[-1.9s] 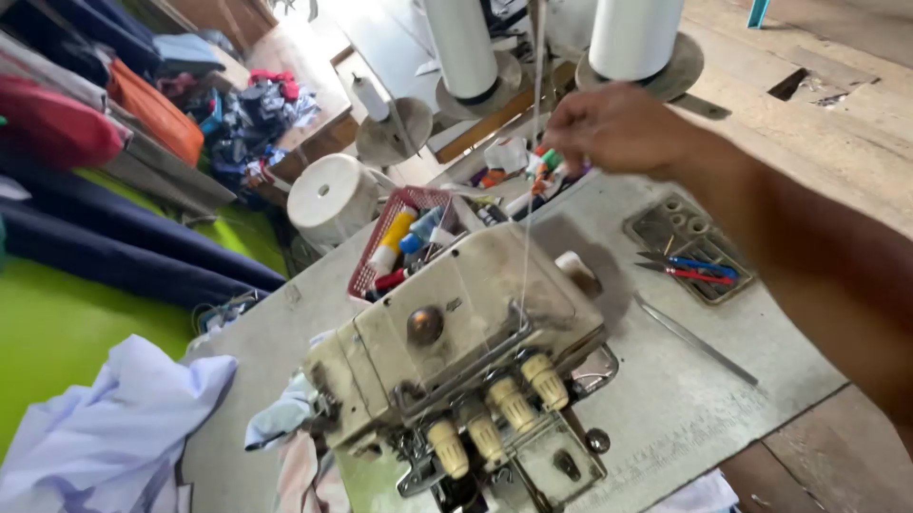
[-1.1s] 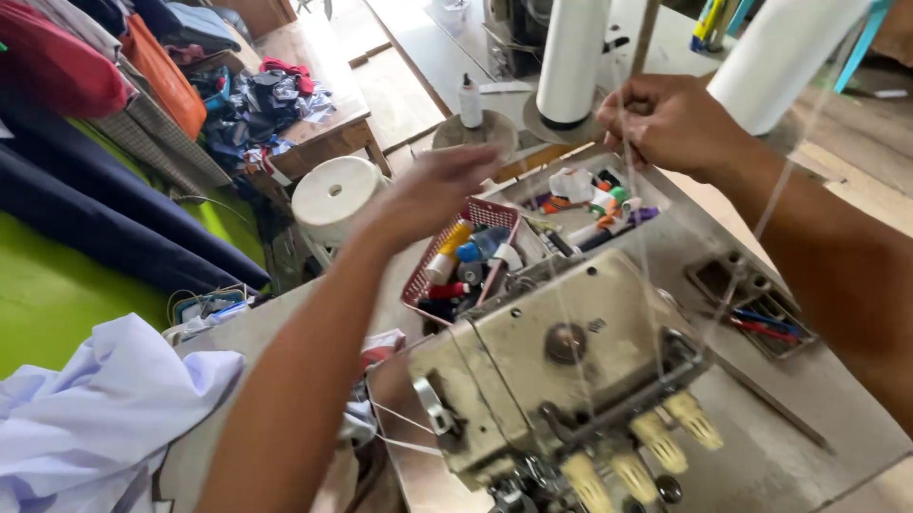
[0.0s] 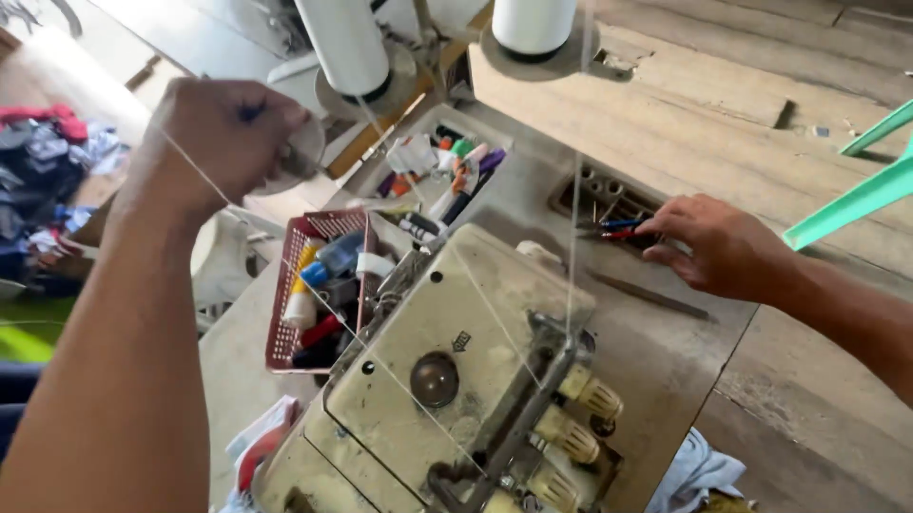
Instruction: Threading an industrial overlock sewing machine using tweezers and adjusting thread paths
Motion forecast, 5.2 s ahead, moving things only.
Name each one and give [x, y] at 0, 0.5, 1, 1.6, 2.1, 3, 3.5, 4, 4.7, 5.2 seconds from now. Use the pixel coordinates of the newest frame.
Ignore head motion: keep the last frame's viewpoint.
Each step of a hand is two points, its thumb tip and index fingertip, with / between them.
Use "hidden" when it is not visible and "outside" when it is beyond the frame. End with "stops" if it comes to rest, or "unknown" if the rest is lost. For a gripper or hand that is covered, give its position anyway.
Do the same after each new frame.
red and blue thread snips: [622, 229] [622, 229] [616, 233] [497, 164] [404, 151] [422, 195] [648, 210] [699, 308] stops
white thread strand: [325, 125] [320, 113] [334, 121] [350, 131] [354, 132] hidden hidden outside outside outside
left hand: [298, 111]/[306, 126] [300, 100]/[309, 118] [318, 115]/[318, 129] [326, 115]/[329, 131] [327, 116]/[327, 139] [219, 214]/[220, 224] outside outside outside outside
right hand: [648, 259]/[640, 237] [617, 312]/[610, 269] [621, 256]/[616, 249] [500, 185]/[503, 184] [408, 160]/[413, 152] [473, 228]/[482, 224] [623, 224]/[659, 222] outside/[506, 492] outside outside

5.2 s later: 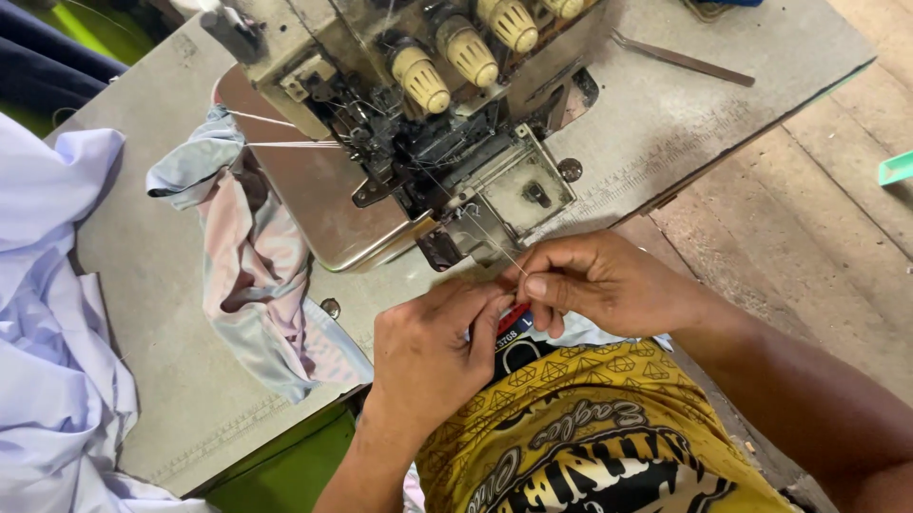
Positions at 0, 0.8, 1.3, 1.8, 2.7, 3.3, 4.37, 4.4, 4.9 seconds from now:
white thread strand: [509, 259] [516, 293] [540, 339] [544, 335] [341, 229] [374, 240] [426, 274] [429, 273] [431, 289]
left hand: [494, 298]/[506, 299] [464, 250]/[487, 238] [512, 350]/[525, 321] [538, 335]/[549, 326] [331, 310]/[270, 269] [392, 296]/[396, 272] [440, 318]/[460, 319] stops
right hand: [529, 287]/[525, 306] [540, 315]/[535, 313] [565, 344]/[555, 340] [563, 331]/[551, 330] [494, 311]/[497, 309] [454, 299]/[458, 298] [461, 254]/[442, 262] [459, 260]/[435, 265] [449, 309]/[453, 311]

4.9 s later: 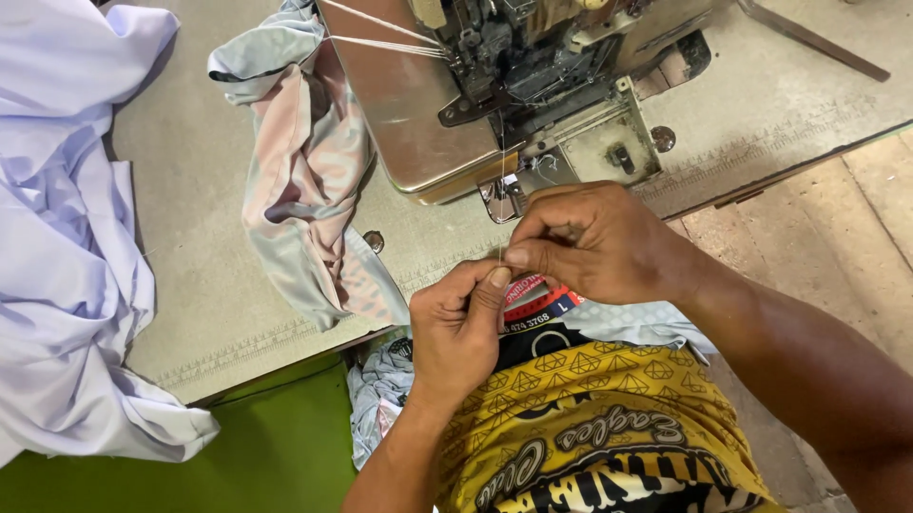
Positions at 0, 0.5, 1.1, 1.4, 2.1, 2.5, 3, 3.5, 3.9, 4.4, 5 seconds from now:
white thread strand: [502, 228] [500, 232] [506, 226] [526, 233] [527, 223] [534, 230] [531, 226] [526, 212] [523, 215] [520, 224] [519, 216]
left hand: [501, 266]/[516, 272] [501, 278]/[523, 282] [503, 267]/[519, 279] [508, 276]/[527, 282] [489, 241]/[506, 241] [513, 241]/[532, 234] [506, 248]/[526, 252] [514, 248]/[518, 256] [505, 245]/[520, 255] [509, 246]/[516, 264] [475, 244]/[493, 250]
right hand: [512, 256]/[514, 259] [502, 230]/[511, 215] [518, 239]/[513, 264] [529, 239]/[513, 259] [543, 247]/[544, 251] [545, 231]/[547, 243] [562, 216]/[532, 243] [536, 230]/[515, 242] [525, 233]/[521, 241] [534, 248]/[506, 235] [563, 250]/[559, 270]

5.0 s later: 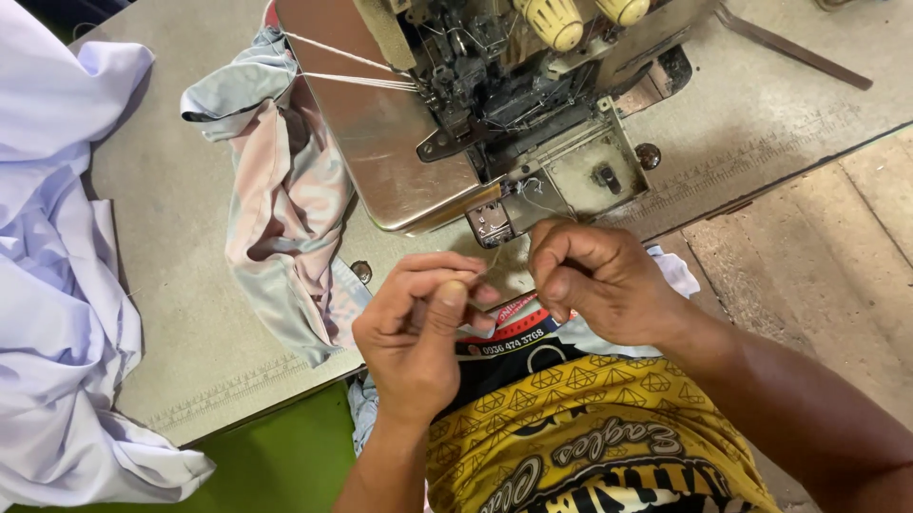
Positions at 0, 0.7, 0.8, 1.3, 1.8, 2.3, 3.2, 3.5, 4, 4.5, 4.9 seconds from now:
red and blue thread snips: hidden hidden hidden hidden hidden hidden outside outside outside [751, 94] [681, 202]
long metal tweezers: [795, 53] [795, 53] [795, 53] [795, 53] [795, 53] [795, 53] [795, 53] [777, 41] [741, 49] [774, 56] [774, 56]
white thread strand: [496, 254] [517, 197] [537, 207] [539, 224] [598, 268] [582, 186] [520, 159] [512, 153] [506, 153] [508, 151] [524, 170]
left hand: [454, 281]/[474, 286] [553, 256]/[557, 221] [562, 265]/[571, 257] [488, 229]/[513, 251] [542, 332]/[564, 328] [686, 260]/[684, 253] [550, 202]/[555, 195] [543, 194]/[554, 185] [553, 187]/[558, 193] [545, 185]/[557, 185] [588, 212]/[591, 197]
right hand: [545, 282]/[543, 299] [609, 258]/[594, 269] [598, 262]/[594, 276] [577, 223]/[577, 232] [639, 290]/[632, 288] [705, 287]/[703, 298] [767, 52]/[776, 36] [765, 52]/[782, 54] [747, 54]/[744, 43] outside [702, 212]/[660, 235]

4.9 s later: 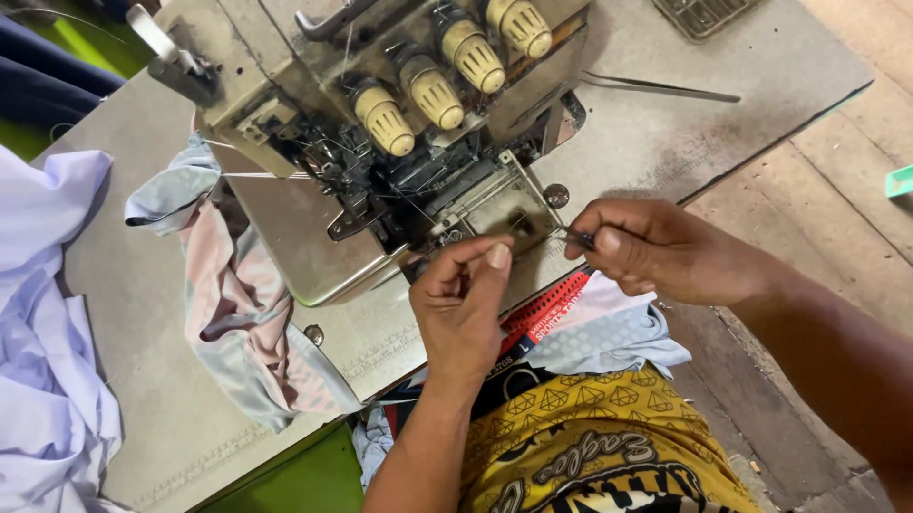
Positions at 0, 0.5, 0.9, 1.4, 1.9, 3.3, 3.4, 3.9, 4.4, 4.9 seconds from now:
red and blue thread snips: [579, 239] [548, 256] [533, 245] [538, 235] [595, 141] [664, 134] stops
long metal tweezers: [663, 88] [663, 88] [663, 88] [663, 88] [663, 88] [541, 224] [535, 222] [531, 242] [546, 236] [544, 234]
white thread strand: [439, 225] [441, 222] [443, 224] [441, 225] [435, 218] [433, 206] [437, 202] [442, 212] [475, 224] [479, 223]
left hand: [505, 256]/[505, 241] [499, 250]/[502, 236] [506, 253]/[506, 242] [498, 247]/[501, 236] [498, 230]/[501, 219] [453, 226]/[461, 215] [457, 224]/[466, 214] [451, 229]/[465, 215] [459, 224]/[472, 212] [471, 230]/[480, 218]
right hand: [602, 246]/[578, 267] [565, 263]/[548, 275] [551, 255]/[535, 274] [552, 242]/[553, 270] [589, 157]/[597, 144] [563, 239]/[551, 243] [547, 243]/[540, 244] [534, 253]/[519, 231] [538, 244]/[529, 229] [531, 244]/[530, 231]

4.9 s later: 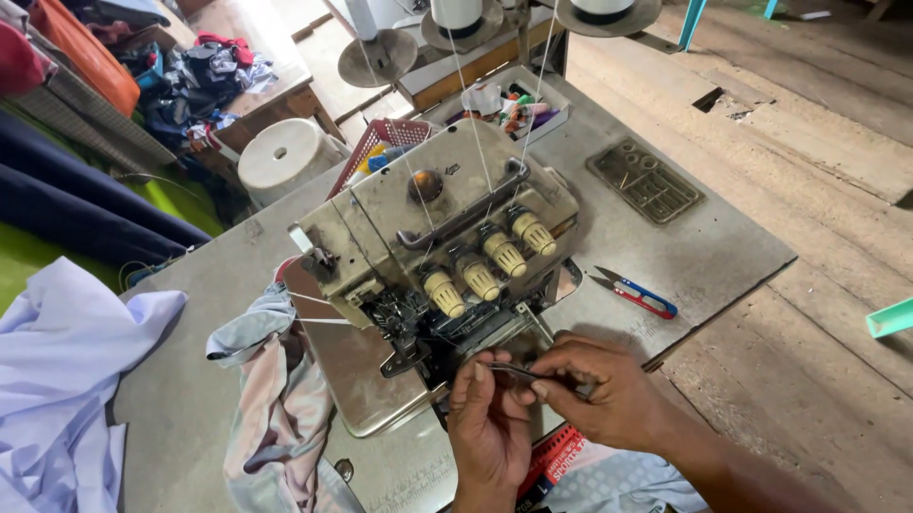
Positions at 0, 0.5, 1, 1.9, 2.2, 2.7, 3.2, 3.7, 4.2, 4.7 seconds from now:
long metal tweezers: [542, 376] [528, 375] [527, 374] [507, 319] [481, 319] [482, 313] [478, 319] [474, 321] [551, 355] [512, 397]
white thread strand: [488, 363] [494, 366] [489, 368] [465, 326] [450, 331] [452, 327] [453, 332] [448, 332] [492, 357] [471, 374]
left hand: [481, 369]/[489, 358] [488, 371]/[494, 356] [494, 379]/[498, 363] [447, 485]/[440, 461] [432, 461]/[427, 443] [432, 456]/[432, 442] stops
right hand: [533, 384]/[531, 374] [529, 380]/[522, 366] [531, 380]/[527, 369] [526, 326]/[518, 319] [495, 319]/[491, 324] [490, 317]/[477, 312] [485, 318]/[488, 319] [487, 319]/[486, 319] [578, 353]/[571, 354] [554, 399]/[543, 389]

